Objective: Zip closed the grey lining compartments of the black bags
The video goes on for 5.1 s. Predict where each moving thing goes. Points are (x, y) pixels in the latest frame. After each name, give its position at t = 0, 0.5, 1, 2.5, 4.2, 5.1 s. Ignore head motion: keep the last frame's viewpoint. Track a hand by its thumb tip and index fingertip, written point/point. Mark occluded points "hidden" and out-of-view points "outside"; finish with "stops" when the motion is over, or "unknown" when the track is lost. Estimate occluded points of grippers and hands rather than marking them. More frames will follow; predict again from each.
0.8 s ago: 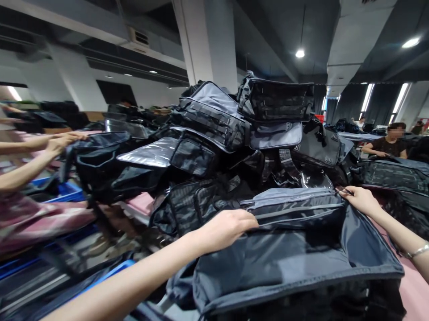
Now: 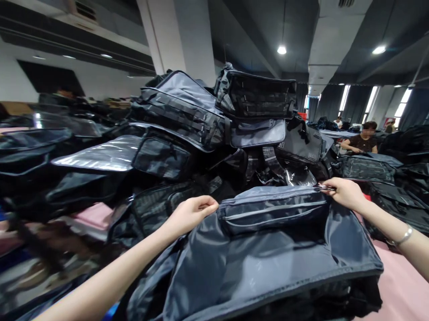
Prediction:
black bag with grey lining: (271, 254) (276, 247) (277, 246) (273, 246) (264, 271) (278, 248)
thread snips with red tag: (327, 188) (297, 187) (302, 190) (307, 214) hidden (302, 214)
left hand: (223, 206)/(219, 212) (259, 203)/(261, 203) (277, 195)/(277, 200) (277, 216)/(290, 214) (289, 212)/(288, 214) (293, 205)/(289, 209)
right hand: (327, 190)/(322, 188) (294, 194)/(298, 195) (298, 196)/(298, 196) (307, 220)/(306, 215) unknown

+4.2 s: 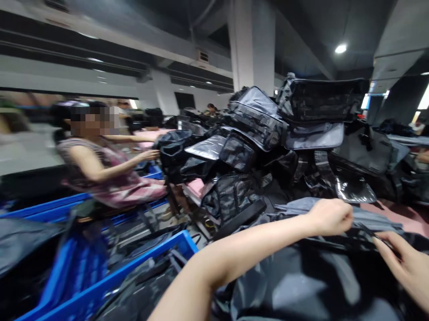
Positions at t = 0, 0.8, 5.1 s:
black bag with grey lining: (315, 267) (332, 252) (341, 221)
thread snips with red tag: hidden (363, 225) outside
left hand: (346, 219)/(345, 221) (353, 213)/(346, 216) unknown

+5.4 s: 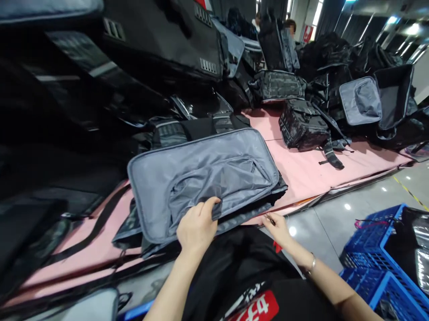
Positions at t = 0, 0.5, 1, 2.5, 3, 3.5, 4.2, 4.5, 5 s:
black bag with grey lining: (204, 185) (204, 184) (202, 183) (261, 155) (261, 155) (203, 179) (202, 182) stops
thread snips with red tag: (269, 219) (253, 206) (252, 214) hidden hidden (244, 220) (245, 218) (231, 222) (242, 219)
left hand: (208, 214)/(218, 201) (218, 229)/(217, 224) (217, 217)/(218, 226) unknown
right hand: (263, 216)/(262, 225) (243, 203)/(253, 211) (244, 214)/(248, 215) unknown

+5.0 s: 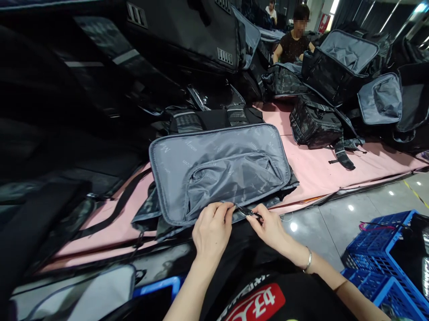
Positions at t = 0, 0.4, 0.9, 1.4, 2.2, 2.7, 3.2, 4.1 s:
black bag with grey lining: (220, 177) (220, 178) (218, 177) (216, 177) (212, 178) (209, 179) (207, 175) (211, 174)
thread snips with red tag: (252, 214) (241, 213) (270, 200) (265, 195) (255, 194) (284, 185) (305, 194) (289, 194)
left hand: (230, 208)/(229, 206) (223, 211)/(223, 213) (243, 206)/(245, 208) (242, 202)/(243, 207) (239, 205)/(242, 207) (235, 205)/(238, 211) (232, 207)/(233, 209) (229, 203)/(232, 207)
right hand: (249, 218)/(251, 214) (238, 217)/(239, 215) (267, 202)/(267, 195) (262, 197)/(262, 196) (253, 197)/(255, 195) (281, 177)/(280, 174) (298, 189)/(293, 193) (280, 192)/(283, 197)

